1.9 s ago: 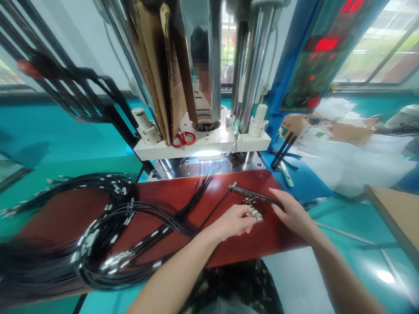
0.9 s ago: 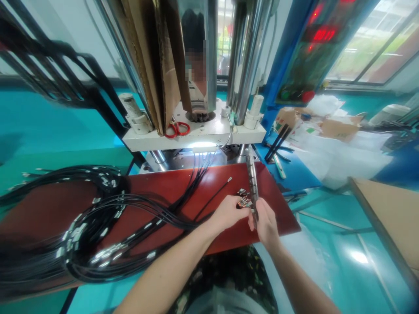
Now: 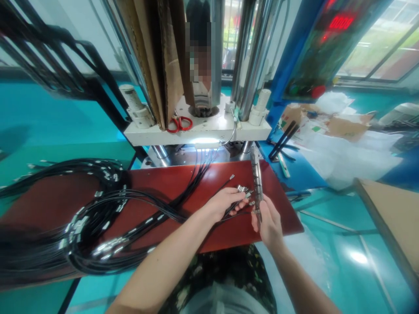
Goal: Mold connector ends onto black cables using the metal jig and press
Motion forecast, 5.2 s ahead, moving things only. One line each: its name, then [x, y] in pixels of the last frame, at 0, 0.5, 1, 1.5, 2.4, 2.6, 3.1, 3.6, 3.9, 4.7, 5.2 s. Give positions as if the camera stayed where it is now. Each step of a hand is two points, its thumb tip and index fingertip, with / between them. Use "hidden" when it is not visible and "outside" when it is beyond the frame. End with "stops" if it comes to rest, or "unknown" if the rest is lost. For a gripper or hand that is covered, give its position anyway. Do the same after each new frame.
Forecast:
slotted metal jig bar: [257, 185] [251, 184] [244, 181] [250, 184] [249, 184] [247, 184] [241, 183] [241, 183] [237, 181] [246, 181] [244, 183]
left hand: [250, 194]/[246, 202] [250, 206]/[247, 206] [248, 206]/[243, 207] [247, 200]/[240, 203] [241, 192]/[236, 194] [242, 192]/[238, 200] [240, 196]/[236, 201] [239, 197]/[237, 202] [240, 196]/[236, 202] [239, 188]/[235, 195] [238, 186]/[240, 194]
right hand: [262, 200]/[255, 194] [257, 200]/[253, 190] [251, 202]/[250, 190] [257, 201]/[252, 191] [256, 200]/[251, 191] [255, 201]/[250, 191] [251, 201]/[246, 192] [251, 201]/[246, 193] [248, 204]/[245, 192] [256, 201]/[250, 192] [254, 201]/[249, 192]

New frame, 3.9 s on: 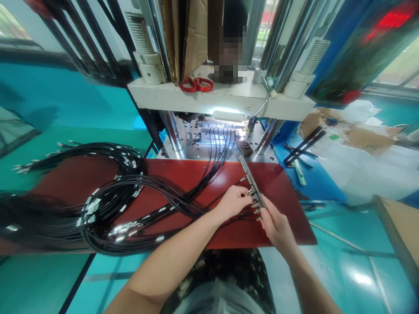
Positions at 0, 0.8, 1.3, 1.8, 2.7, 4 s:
slotted metal jig bar: [251, 183] [262, 185] [260, 185] [258, 184] [252, 187] [271, 186]
left hand: [254, 198]/[250, 204] [254, 190]/[249, 197] [253, 188]/[253, 197] [249, 181]/[247, 185] [245, 184]/[241, 188] [258, 174]/[250, 170]
right hand: [262, 208]/[258, 195] [271, 206]/[263, 196] [269, 206]/[263, 196] [267, 204]/[261, 195] [263, 208]/[257, 196] [277, 206]/[272, 199]

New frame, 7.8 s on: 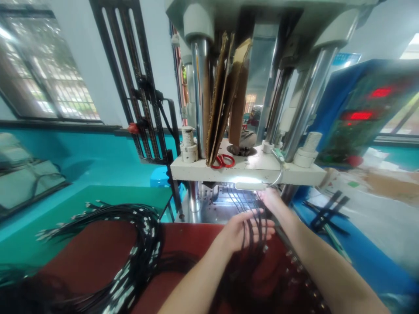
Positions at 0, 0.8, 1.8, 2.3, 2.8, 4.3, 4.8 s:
slotted metal jig bar: [245, 191] [312, 243] [300, 249] [300, 249] [300, 249] [300, 249] hidden
bunch of black cables with connectors: [190, 263] [190, 263] [190, 263] [206, 270] [222, 276] [212, 205] [221, 217]
bunch of black cables with connectors: [251, 232] outside [161, 272] [153, 269] [131, 237] hidden hidden
left hand: [253, 212]/[263, 213] outside [86, 153]/[110, 160] [96, 197]/[91, 195] [211, 299]/[214, 280] [210, 207]/[213, 208] [234, 212]/[231, 204]
right hand: [261, 179]/[258, 183] [350, 257]/[346, 256] [244, 295]/[238, 285] [239, 295]/[229, 280] outside/[319, 295] unknown

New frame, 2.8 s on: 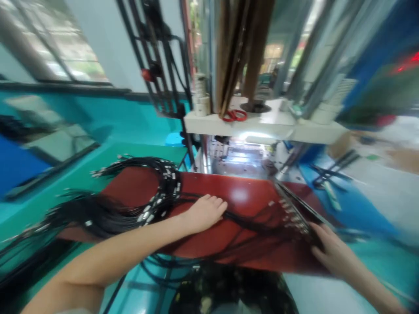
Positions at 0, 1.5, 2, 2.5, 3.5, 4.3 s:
bunch of black cables with connectors: [229, 215] [223, 166] [230, 176] [229, 180] [228, 183] [232, 182]
left hand: [222, 219]/[224, 210] [222, 161]/[225, 163] [243, 166]/[241, 161] [238, 160]/[243, 154] [228, 148]/[229, 152] [256, 161]/[257, 151]

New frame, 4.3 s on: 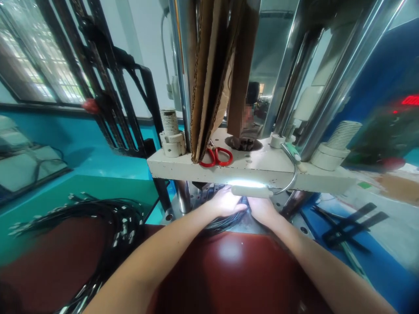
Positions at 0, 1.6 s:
left hand: [246, 207]/[247, 192] [219, 201]/[230, 190]
right hand: [251, 201]/[245, 193] [236, 191]/[229, 188]

